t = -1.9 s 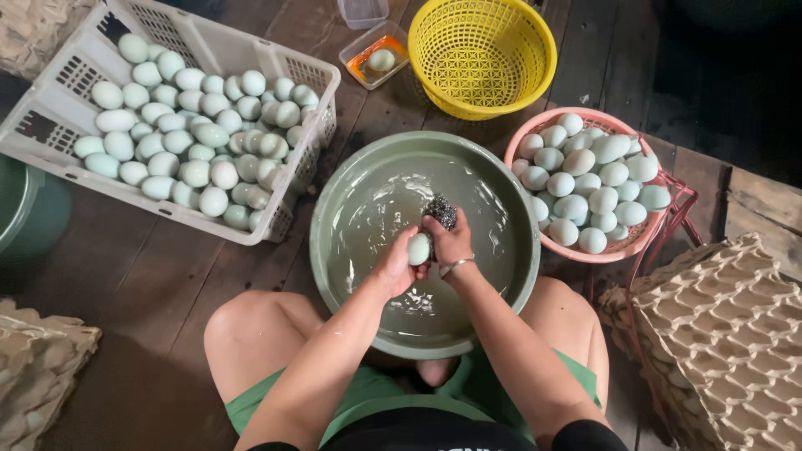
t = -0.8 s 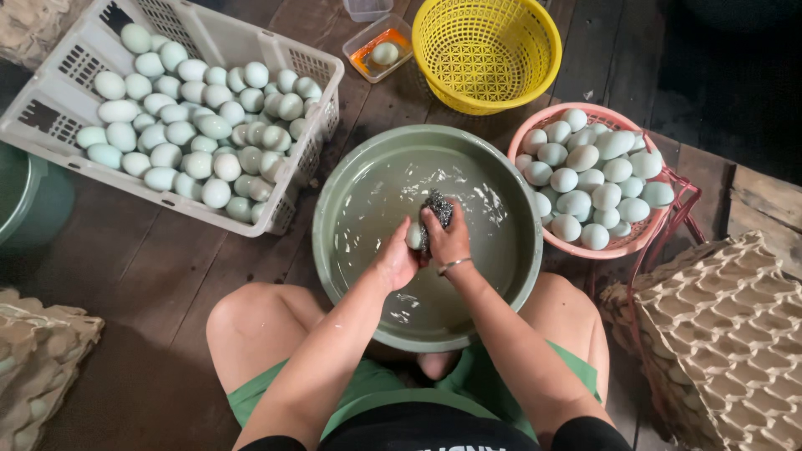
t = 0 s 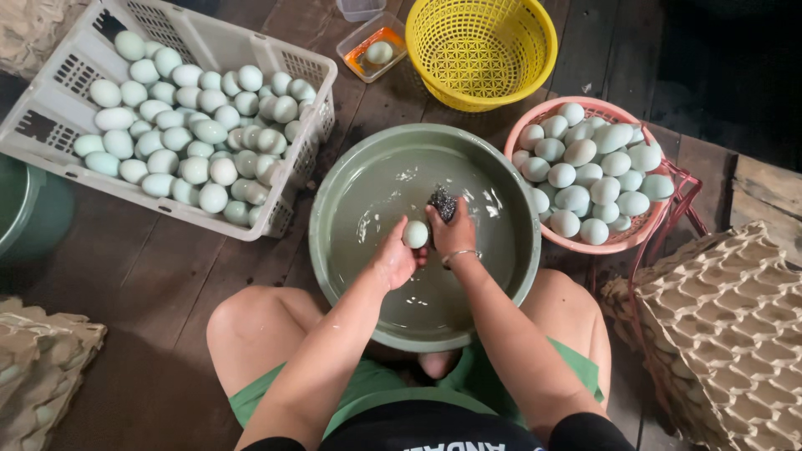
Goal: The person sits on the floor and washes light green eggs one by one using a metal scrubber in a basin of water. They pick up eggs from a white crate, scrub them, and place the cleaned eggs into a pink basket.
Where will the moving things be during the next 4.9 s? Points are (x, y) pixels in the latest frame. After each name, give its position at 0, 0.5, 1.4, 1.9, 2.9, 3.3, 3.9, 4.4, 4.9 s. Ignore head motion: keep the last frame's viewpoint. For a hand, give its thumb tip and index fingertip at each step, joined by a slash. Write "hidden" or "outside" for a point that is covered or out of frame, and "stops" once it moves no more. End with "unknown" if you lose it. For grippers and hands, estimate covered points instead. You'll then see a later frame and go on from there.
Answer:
metal scrubber: (441, 203) (430, 208) (427, 213) (439, 207) (433, 209) (434, 210) (431, 220) (429, 223) (432, 228)
light green egg: (415, 234) (411, 240) (414, 246) (417, 244) (414, 240) (416, 243) (352, 184) (235, 189) (233, 208)
left hand: (407, 218)/(425, 234) (411, 215)/(423, 229) (411, 217)/(417, 226) (419, 226)/(425, 236) (408, 221)/(424, 236) (411, 222)/(420, 231) (368, 188)/(352, 169) (255, 196)/(234, 175) (251, 202)/(225, 193)
right hand: (427, 209)/(446, 202) (420, 206)/(436, 201) (423, 211)/(436, 196) (422, 207)/(435, 205) (417, 209)/(431, 210) (422, 217)/(443, 204) (428, 232)/(439, 218) (423, 235)/(438, 218) (428, 240)/(438, 224)

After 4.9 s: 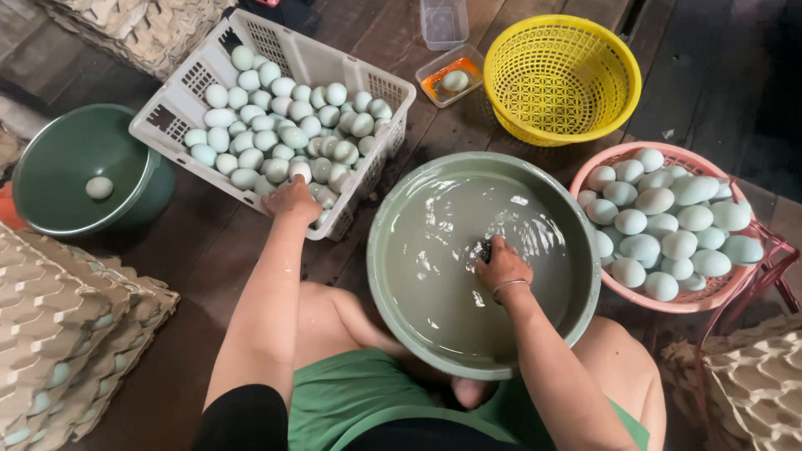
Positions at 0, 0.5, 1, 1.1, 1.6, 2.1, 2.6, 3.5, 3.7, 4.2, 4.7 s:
metal scrubber: (485, 251) hidden hidden hidden (493, 232) (481, 237) (492, 228) (497, 227) (466, 240) (500, 227) (471, 243)
light green egg: hidden hidden hidden hidden (462, 241) (462, 258) (469, 263) (468, 259) (453, 262) (469, 258) (467, 257)
left hand: (320, 201)/(300, 189) (427, 244)/(429, 246) (421, 296)/(416, 289) (419, 293)/(413, 289) (457, 224)/(467, 229) (469, 234)/(473, 240) (468, 241)/(472, 246) (468, 234)/(477, 249) stops
right hand: (480, 262)/(491, 248) (484, 282)/(488, 288) (473, 291)/(480, 287) (469, 293)/(477, 285) (475, 238)/(501, 219) (482, 237)/(497, 229) (471, 237)/(484, 227) (479, 229)/(492, 228) (452, 246)/(476, 225) (484, 221)/(518, 226) (455, 248)/(484, 226)

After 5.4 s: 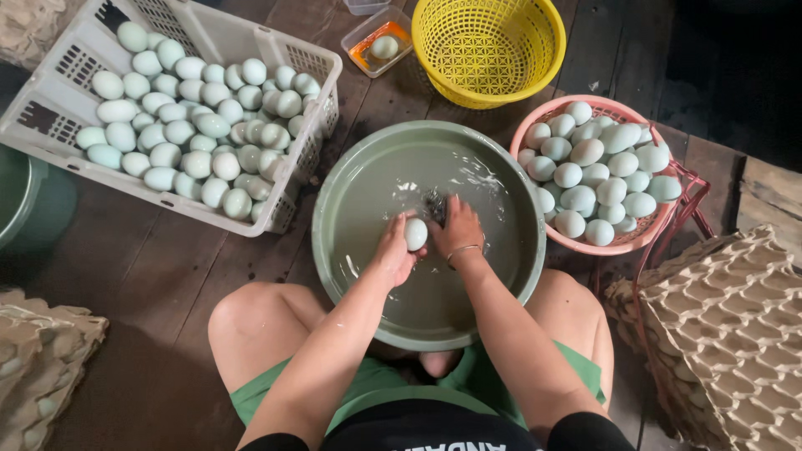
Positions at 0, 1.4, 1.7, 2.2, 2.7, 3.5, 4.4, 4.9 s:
metal scrubber: (436, 207) (429, 214) (434, 212) (442, 204) (421, 217) (445, 203) (425, 216) (449, 201)
left hand: (400, 213)/(416, 215) (412, 212)/(430, 228) (414, 212)/(428, 223) (419, 219)/(431, 228) (408, 205)/(413, 213) (418, 219)/(421, 228) (413, 213)/(423, 218) (420, 217)/(427, 225)
right hand: (427, 223)/(448, 208) (412, 216)/(432, 204) (423, 207)/(455, 204) (425, 208)/(457, 203) (427, 206)/(443, 197) (427, 203)/(459, 203) (406, 221)/(425, 208) (432, 205)/(445, 203)

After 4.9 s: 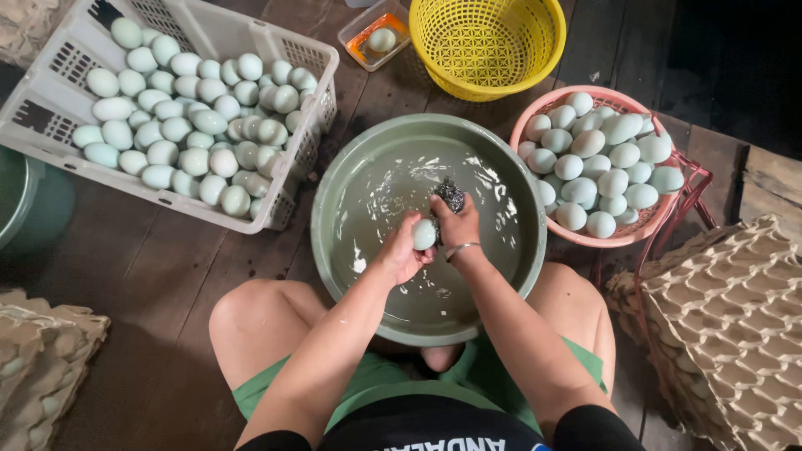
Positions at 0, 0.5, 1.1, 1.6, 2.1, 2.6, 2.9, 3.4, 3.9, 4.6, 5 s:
metal scrubber: (449, 195) (444, 201) (441, 200) (437, 200) (418, 215) (433, 205) (436, 229) (429, 222) hidden hidden hidden
light green egg: (424, 233) (418, 226) (423, 234) (421, 236) (418, 234) (414, 232) (415, 230) (261, 104) (212, 133) (228, 138) (228, 138)
left hand: (419, 212)/(426, 220) (405, 205)/(415, 219) (419, 211)/(426, 224) (421, 213)/(430, 228) (405, 208)/(418, 219) (411, 210)/(421, 225) (422, 244)/(411, 231) (281, 105)/(258, 90) (237, 120)/(221, 123) (288, 130)/(286, 108) (383, 274)/(385, 263)
right hand: (431, 199)/(444, 197) (431, 210)/(453, 199) (425, 205)/(436, 199) (420, 211)/(433, 195) (403, 220)/(419, 205) (419, 206)/(438, 199) (443, 231)/(449, 224) (427, 237)/(437, 219) (441, 241)/(444, 235) (429, 265)/(430, 265) (427, 285)/(427, 281)

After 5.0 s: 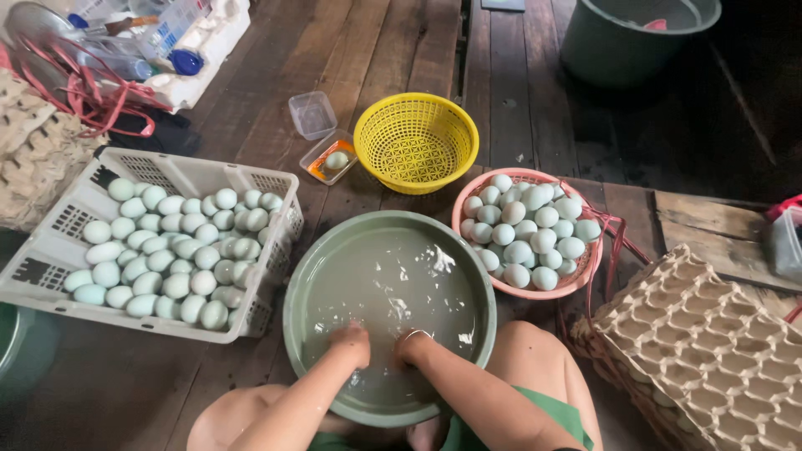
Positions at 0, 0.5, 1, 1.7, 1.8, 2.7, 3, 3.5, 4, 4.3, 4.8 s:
metal scrubber: hidden hidden (400, 290) (402, 277) (395, 281) (392, 286) (382, 293) (398, 282) (392, 285) (393, 283) (407, 297)
light green egg: hidden hidden (369, 304) (391, 315) (385, 314) (382, 314) (383, 313) (386, 312) (379, 314) (382, 315) (376, 310)
left hand: (358, 358)/(359, 347) (348, 359)/(346, 347) (362, 288)/(377, 284) (382, 291)/(391, 296) (380, 290)/(392, 296) (374, 282)/(391, 299) (375, 290)/(389, 301) (378, 294)/(392, 306) (374, 290)/(383, 294) (375, 294)/(382, 300) (366, 291)/(378, 301)
right hand: (402, 362)/(403, 360) (398, 374)/(397, 362) (384, 276)/(408, 272) (390, 287)/(401, 276) (380, 294)/(389, 281) (389, 282)/(405, 278) (367, 301)/(386, 281) (384, 285)/(397, 282) (373, 293)/(391, 282) (376, 287)/(394, 281) (396, 304)/(408, 292)

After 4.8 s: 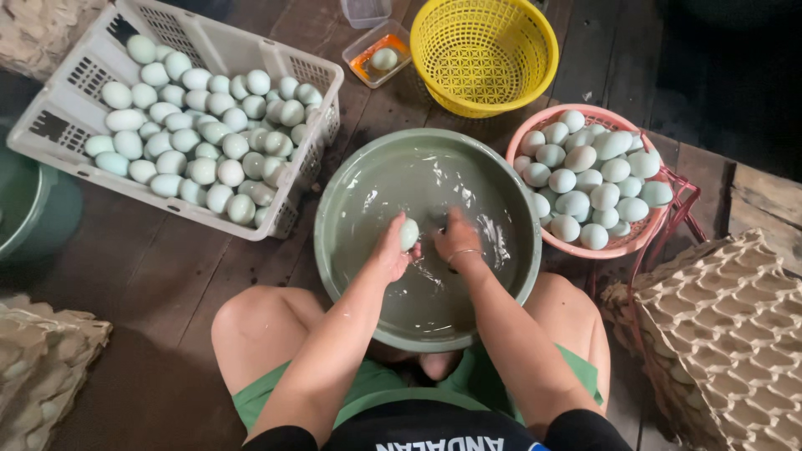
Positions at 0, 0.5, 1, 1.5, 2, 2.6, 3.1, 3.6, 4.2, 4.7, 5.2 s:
metal scrubber: (444, 227) (445, 205) (422, 220) (445, 207) (438, 209) (432, 209) (440, 208) (444, 207) (440, 210) (437, 214) (446, 212)
light green egg: (409, 234) (421, 237) (423, 240) (426, 242) (408, 229) (415, 239) (425, 242) (427, 243) (420, 240) (410, 229) (412, 223)
left hand: (402, 213)/(412, 226) (416, 215)/(432, 230) (424, 215)/(437, 231) (424, 219)/(438, 239) (396, 209)/(410, 219) (410, 218)/(423, 228) (425, 221)/(430, 230) (430, 222)/(440, 241) (421, 221)/(426, 235) (404, 207)/(410, 218) (406, 202)/(421, 217)
right hand: (431, 232)/(445, 222) (421, 203)/(455, 201) (407, 227)/(428, 207) (430, 212)/(443, 208) (424, 217)/(438, 202) (414, 215)/(430, 205) (422, 212)/(434, 205) (431, 215)/(452, 201) (434, 211)/(443, 212) (422, 221)/(445, 208) (424, 216)/(433, 210)

